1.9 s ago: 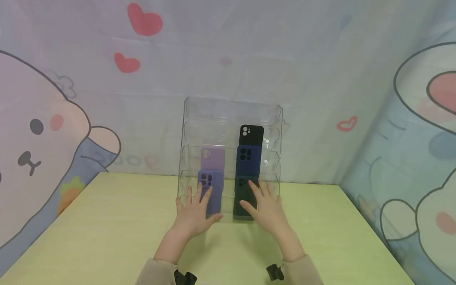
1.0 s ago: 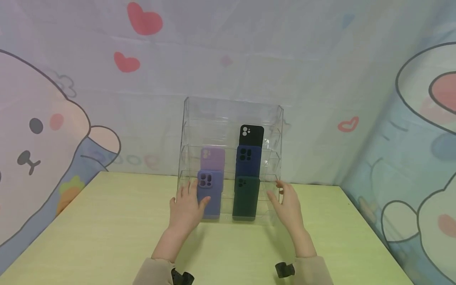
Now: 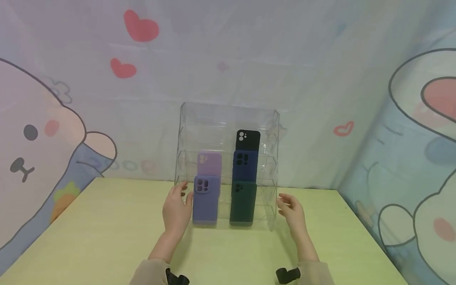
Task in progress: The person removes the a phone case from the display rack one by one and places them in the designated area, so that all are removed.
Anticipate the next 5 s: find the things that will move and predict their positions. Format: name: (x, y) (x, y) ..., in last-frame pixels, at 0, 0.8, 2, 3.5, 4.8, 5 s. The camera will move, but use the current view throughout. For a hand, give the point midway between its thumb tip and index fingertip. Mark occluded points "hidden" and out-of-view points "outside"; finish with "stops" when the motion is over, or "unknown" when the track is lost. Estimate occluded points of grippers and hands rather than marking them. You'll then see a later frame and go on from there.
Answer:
periwinkle blue phone case: (206, 200) (206, 200) (208, 201) (212, 204) (248, 244) (252, 250)
left hand: (191, 184) (194, 179) (200, 188) (203, 191) (237, 226) (241, 231)
right hand: (273, 193) (271, 196) (271, 199) (271, 200) stops

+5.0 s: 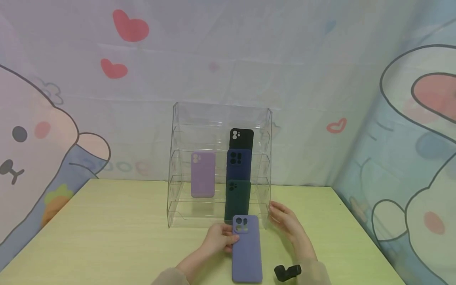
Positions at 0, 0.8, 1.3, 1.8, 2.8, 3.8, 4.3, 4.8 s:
periwinkle blue phone case: (247, 248) (258, 258) (265, 260) (269, 262) stops
left hand: (236, 229) (246, 240) (253, 242) (257, 244) (255, 242) (247, 231) (227, 199) (224, 197)

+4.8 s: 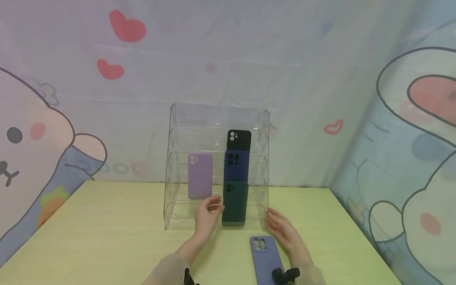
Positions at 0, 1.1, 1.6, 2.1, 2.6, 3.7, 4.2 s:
left hand: (222, 199) (222, 201) (223, 187) (226, 183) (227, 182) (227, 189) (224, 186)

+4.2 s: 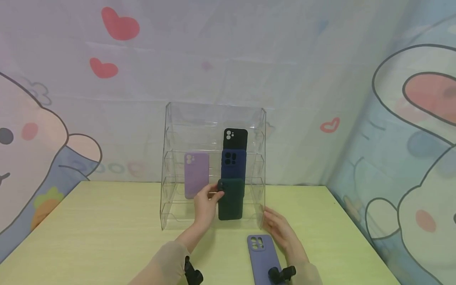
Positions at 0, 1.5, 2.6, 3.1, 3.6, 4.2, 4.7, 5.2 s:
dark green phone case: (231, 199) (236, 251) (238, 262) stops
left hand: (221, 185) (225, 228) (228, 240) (229, 241) (230, 243) (228, 244) (227, 245) (224, 245)

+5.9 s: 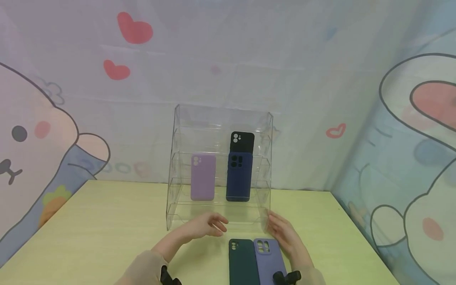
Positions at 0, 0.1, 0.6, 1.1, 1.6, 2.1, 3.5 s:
left hand: (224, 222) (223, 216) (209, 181) (201, 163) (198, 158) (197, 157) (193, 164)

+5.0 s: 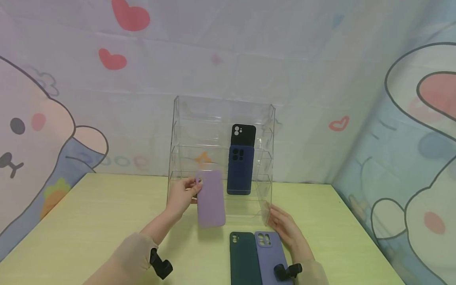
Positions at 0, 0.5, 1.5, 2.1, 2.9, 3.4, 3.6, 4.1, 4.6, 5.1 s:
lilac pink phone case: (210, 199) (214, 226) (216, 255) (216, 256) stops
left hand: (202, 180) (208, 205) (209, 233) (209, 234) (207, 236) (209, 233) (213, 224) (220, 202) (221, 178) (227, 158)

